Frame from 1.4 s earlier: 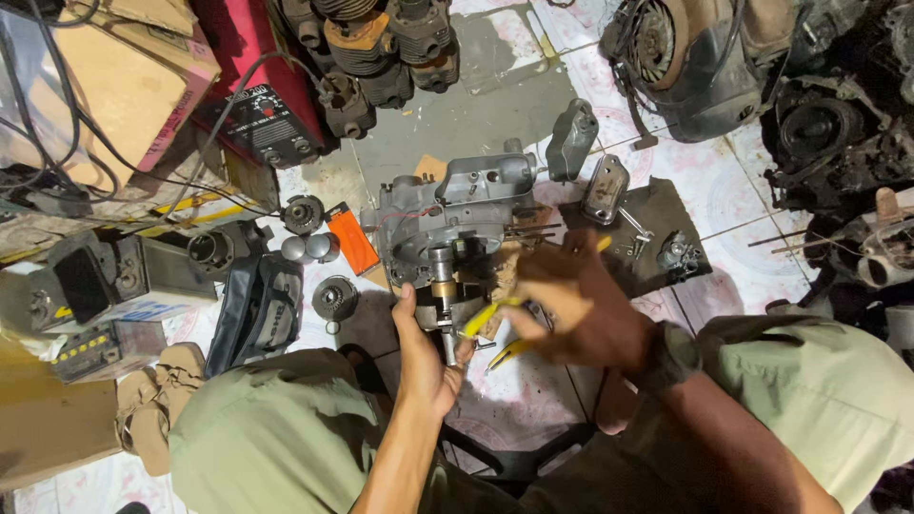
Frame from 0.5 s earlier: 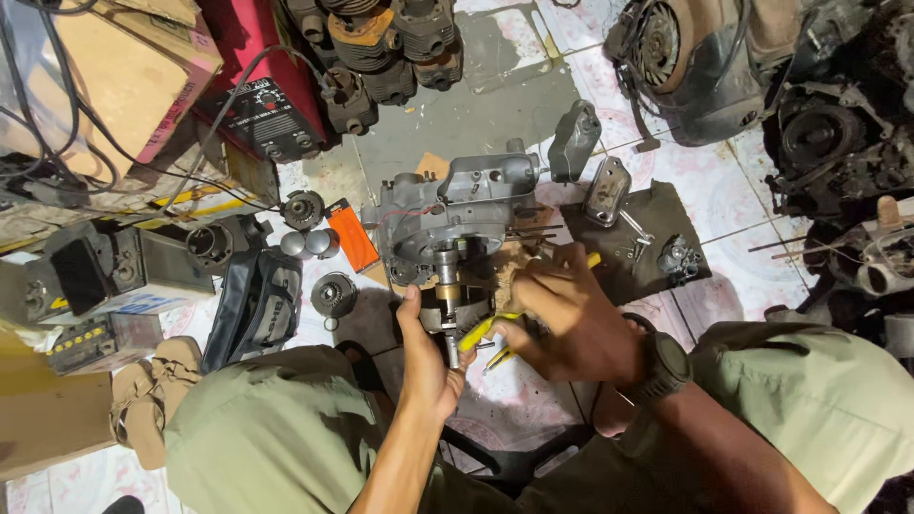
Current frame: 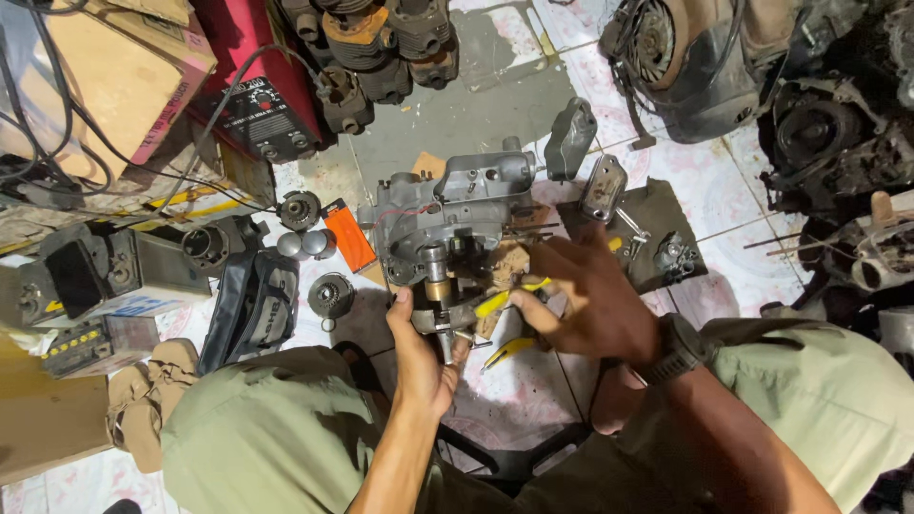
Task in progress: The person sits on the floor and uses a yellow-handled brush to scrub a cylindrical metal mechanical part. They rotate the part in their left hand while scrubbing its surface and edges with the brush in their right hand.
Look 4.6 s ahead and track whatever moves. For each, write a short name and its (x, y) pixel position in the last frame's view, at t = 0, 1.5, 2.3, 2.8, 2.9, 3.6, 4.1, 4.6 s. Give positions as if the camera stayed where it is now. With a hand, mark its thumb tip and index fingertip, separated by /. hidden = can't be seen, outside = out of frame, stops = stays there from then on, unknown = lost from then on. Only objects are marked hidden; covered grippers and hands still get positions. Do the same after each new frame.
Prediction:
round metal flywheel with shaft: (440, 311) (434, 336) (434, 318) (458, 293) (458, 293) (442, 291) (437, 294) (428, 296)
yellow-handled brush: (508, 296) (503, 329) (488, 320) (474, 311) (471, 313) (478, 308) (447, 329) (438, 345)
left hand: (401, 290)/(453, 304) (377, 355)/(435, 282) (384, 323)/(426, 281) (414, 286)/(459, 280) (413, 284)/(458, 277) (390, 290)/(422, 268) (380, 291)/(425, 262) (375, 288)/(422, 274)
right hand: (515, 299)/(532, 292) (521, 345)/(525, 321) (539, 322)/(505, 321) (522, 322)/(499, 316) (520, 325)/(495, 321) (533, 317)/(517, 314) (510, 381)/(472, 348) (484, 386)/(466, 368)

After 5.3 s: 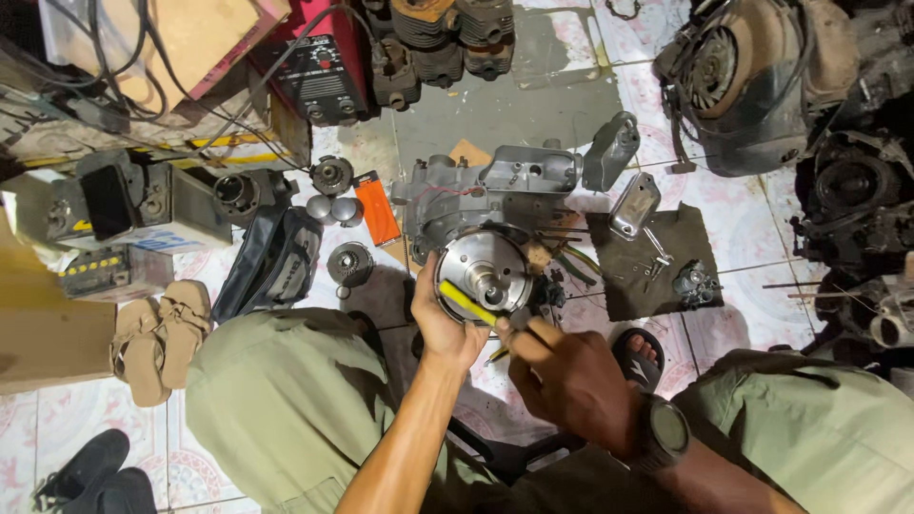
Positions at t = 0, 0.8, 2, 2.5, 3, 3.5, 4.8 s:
yellow-handled brush: (483, 314) (484, 314) (485, 321) (475, 317) (473, 313) (526, 318) (529, 312)
left hand: (435, 259)/(484, 260) (430, 262)/(470, 251) (429, 266)/(462, 249) (426, 263)/(464, 249) (433, 265)/(482, 244) stops
right hand: (517, 357)/(501, 338) (516, 351)/(515, 355) (529, 357)/(521, 358) (519, 350)/(515, 352) (543, 341)/(520, 328) (579, 334)/(552, 324) (580, 330)/(553, 315)

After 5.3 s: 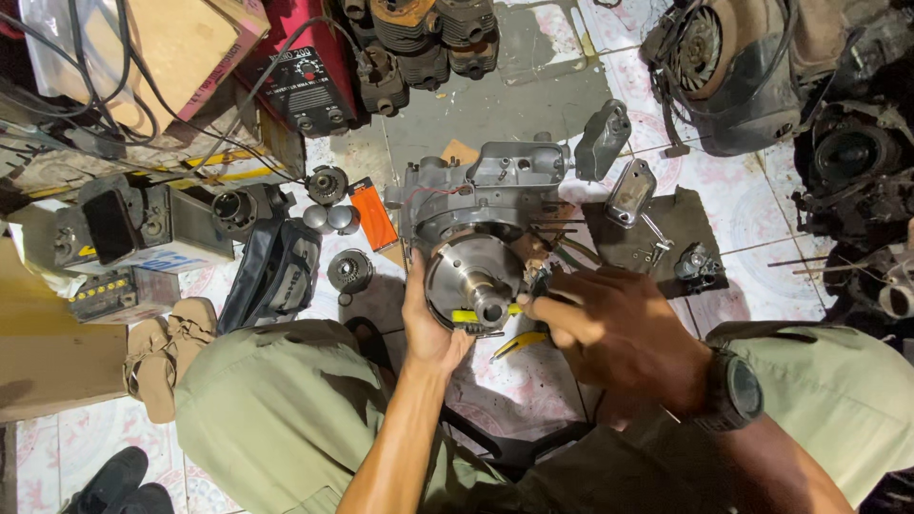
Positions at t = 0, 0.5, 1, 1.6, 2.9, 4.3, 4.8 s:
round metal flywheel with shaft: (473, 283) (479, 283) (472, 279) (481, 283) (478, 291) (462, 278) (438, 285)
yellow-handled brush: (508, 310) (517, 311) (506, 309) (523, 305) (540, 289) (503, 293) (484, 299)
left hand: (417, 258)/(475, 243) (420, 259)/(476, 243) (410, 255)/(464, 242) (417, 258)/(479, 244) (431, 270)/(467, 259) (402, 283)/(447, 256) (387, 295)/(428, 262)
right hand: (574, 340)/(546, 327) (581, 346)/(533, 313) (557, 343)/(547, 334) (578, 318)/(544, 305) (592, 318)/(569, 294) (508, 352)/(503, 344) (496, 339)/(488, 328)

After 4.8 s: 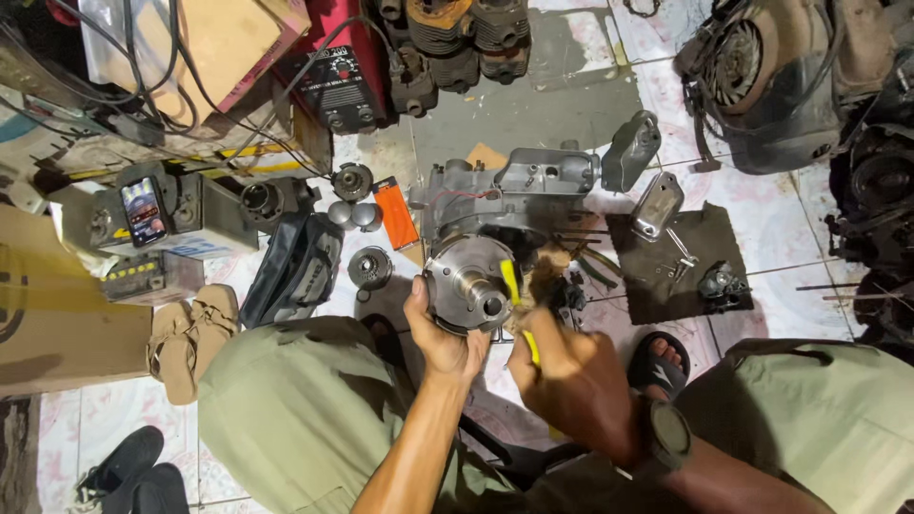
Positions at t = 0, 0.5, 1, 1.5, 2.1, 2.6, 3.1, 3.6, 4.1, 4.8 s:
round metal flywheel with shaft: (470, 284) (454, 283) (453, 285) (461, 284) (469, 283) (470, 286) (472, 284) (480, 287) (484, 292) (490, 293)
yellow-handled brush: (517, 303) (495, 294) (491, 295) (497, 293) (508, 281) (512, 274) (521, 279) (514, 268) (508, 269) (508, 274)
left hand: (419, 289)/(461, 260) (397, 290)/(433, 258) (398, 289)/(440, 259) (405, 287)/(451, 260) (419, 280)/(450, 256) (423, 283)/(455, 256) (416, 285)/(459, 255) (426, 286)/(476, 256) (429, 277)/(474, 257) (441, 281)/(484, 260)
right hand: (527, 344)/(519, 332) (509, 335)/(500, 322) (513, 339)/(498, 329) (519, 338)/(508, 336) (536, 326)/(528, 336) (537, 321)/(516, 310) (538, 340)/(528, 313) (560, 312)/(525, 290) (547, 346)/(531, 319) (539, 366)/(525, 306)

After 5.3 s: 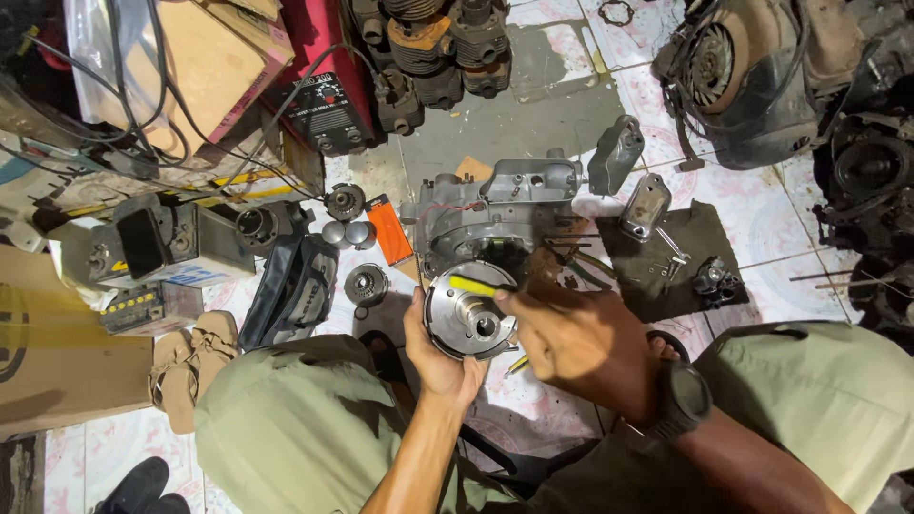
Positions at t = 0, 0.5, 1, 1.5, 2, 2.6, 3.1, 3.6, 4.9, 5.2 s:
round metal flywheel with shaft: (470, 310) (475, 309) (479, 312) (477, 308) (478, 310) (481, 319) (490, 323) (489, 322) (495, 332) (496, 328)
yellow-handled brush: (487, 291) (508, 280) (503, 282) (507, 280) (508, 280) (496, 288) (508, 290) (512, 287) (519, 299) (523, 294)
left hand: (421, 300)/(463, 280) (423, 299)/(465, 281) (427, 293)/(476, 275) (426, 293)/(469, 275) (429, 294)/(471, 278) (433, 291)/(482, 279) (441, 286)/(492, 278) (448, 296)/(486, 285) (451, 287)/(506, 292) (448, 286)/(513, 295)
right hand: (529, 336)/(526, 327) (551, 333)/(553, 329) (543, 328)/(548, 331) (546, 330)/(554, 337) (540, 331)/(552, 345) (556, 343)/(568, 348) (564, 347)/(578, 351) (559, 339)/(575, 342) (574, 346)/(585, 360) (549, 355)/(561, 357)

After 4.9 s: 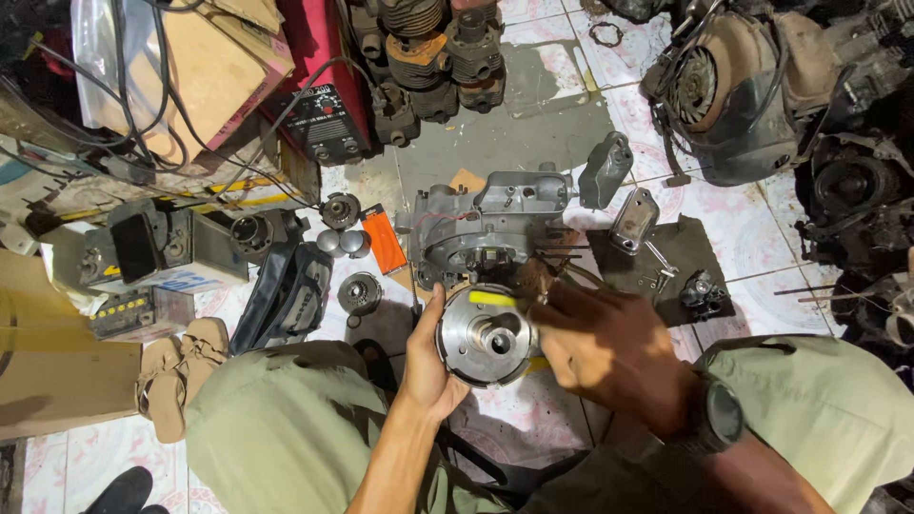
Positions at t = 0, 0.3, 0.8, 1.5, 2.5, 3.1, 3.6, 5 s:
yellow-handled brush: (508, 301) (513, 298) (502, 299) (507, 299) (511, 304) (492, 319) (493, 317) (519, 312)
left hand: (442, 290)/(496, 296) (439, 289)/(503, 299) (439, 290)/(500, 295) (429, 292)/(489, 299) (431, 293)/(485, 302) (441, 311)/(492, 309) stops
right hand: (561, 347)/(572, 362) (537, 357)/(549, 359) (548, 343)/(511, 321) (570, 348)/(537, 328) (554, 366)/(528, 334) (534, 362)/(508, 340) (557, 353)/(516, 336) (557, 366)/(540, 344)

